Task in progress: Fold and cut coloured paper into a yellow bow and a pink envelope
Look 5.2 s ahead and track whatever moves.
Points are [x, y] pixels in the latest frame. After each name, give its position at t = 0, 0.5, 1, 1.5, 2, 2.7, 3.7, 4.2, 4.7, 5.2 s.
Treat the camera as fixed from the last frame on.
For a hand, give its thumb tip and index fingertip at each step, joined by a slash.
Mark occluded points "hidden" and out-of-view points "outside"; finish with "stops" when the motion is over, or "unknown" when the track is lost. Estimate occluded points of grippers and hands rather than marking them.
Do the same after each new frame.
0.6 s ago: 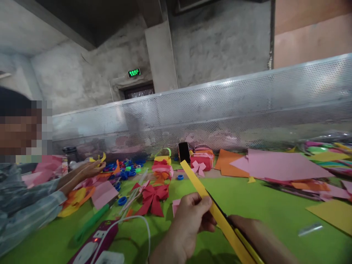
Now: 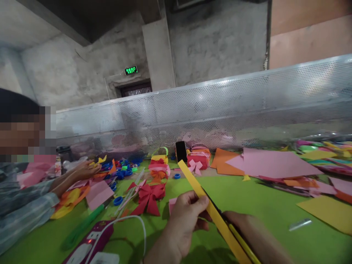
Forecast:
long yellow paper strip: [212, 212] [209, 210] [207, 205] [207, 204] [209, 206] [212, 208] [215, 211] stops
yellow-handled scissors: [229, 225] [225, 223] [222, 220] [221, 221] [222, 219] [222, 217] [224, 220] stops
left hand: [212, 197]/[209, 201] [202, 196]/[205, 195] [210, 194]/[207, 194] [207, 196]/[207, 194] [212, 199]/[211, 198] [218, 205]/[216, 203] [225, 210]/[224, 210] [227, 214]/[225, 213] [229, 216]/[226, 214] [231, 219]/[228, 218]

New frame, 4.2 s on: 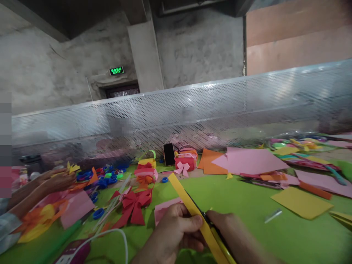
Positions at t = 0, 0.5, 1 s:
right hand: [206, 229]/[203, 237] [203, 219]/[201, 229] [203, 226]/[201, 233]

